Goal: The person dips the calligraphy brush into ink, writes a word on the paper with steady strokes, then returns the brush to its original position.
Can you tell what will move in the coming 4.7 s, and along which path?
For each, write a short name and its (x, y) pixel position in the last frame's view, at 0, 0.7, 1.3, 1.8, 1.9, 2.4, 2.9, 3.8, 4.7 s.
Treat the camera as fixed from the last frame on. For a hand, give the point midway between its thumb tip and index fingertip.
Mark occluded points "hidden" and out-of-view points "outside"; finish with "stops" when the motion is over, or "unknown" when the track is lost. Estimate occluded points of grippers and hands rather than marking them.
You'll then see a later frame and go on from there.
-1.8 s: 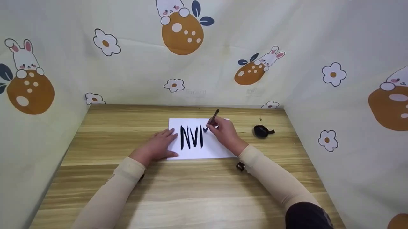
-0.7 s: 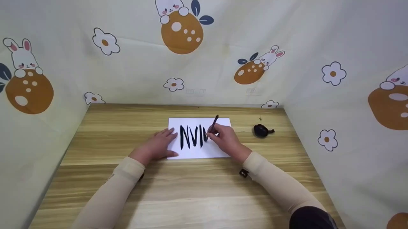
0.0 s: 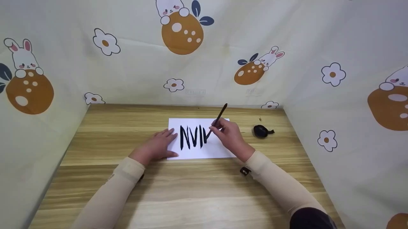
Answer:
dark calligraphy brush: (216, 122) (219, 117) (218, 117) (220, 117) (221, 117) (222, 118) (218, 121) (208, 125) (218, 117)
right hand: (208, 129) (209, 122) (209, 122) (212, 122) (213, 122) (214, 124) (211, 129) (203, 134) (209, 126)

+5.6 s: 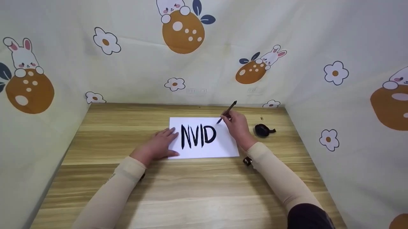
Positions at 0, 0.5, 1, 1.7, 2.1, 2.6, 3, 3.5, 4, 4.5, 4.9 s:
dark calligraphy brush: (226, 113) (226, 113) (226, 114) (225, 120) (226, 124) (226, 127) (228, 127) (238, 117) (233, 121) (232, 124) (232, 125)
right hand: (219, 118) (219, 119) (218, 122) (218, 129) (219, 133) (219, 137) (221, 135) (228, 123) (226, 124) (225, 127) (225, 130)

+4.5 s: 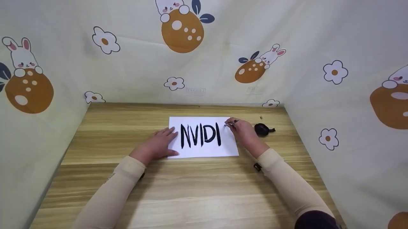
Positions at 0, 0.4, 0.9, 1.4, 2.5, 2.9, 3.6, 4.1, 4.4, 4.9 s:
dark calligraphy brush: (231, 123) (232, 124) (233, 127) (232, 130) (240, 122) (239, 121) (239, 122) (242, 124) (244, 126) (245, 127)
right hand: (224, 126) (224, 129) (224, 133) (224, 137) (230, 125) (229, 124) (230, 125) (233, 129) (234, 132) (236, 136)

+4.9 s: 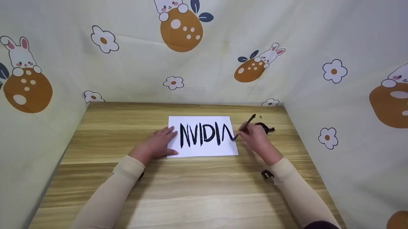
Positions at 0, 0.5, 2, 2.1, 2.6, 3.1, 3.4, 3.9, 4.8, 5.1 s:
dark calligraphy brush: (245, 127) (248, 122) (244, 122) (245, 122) (248, 121) (249, 121) (251, 118) (248, 121) (268, 124) (271, 123)
right hand: (235, 135) (239, 129) (234, 128) (235, 127) (238, 126) (239, 125) (241, 121) (244, 121) (263, 125) (267, 121)

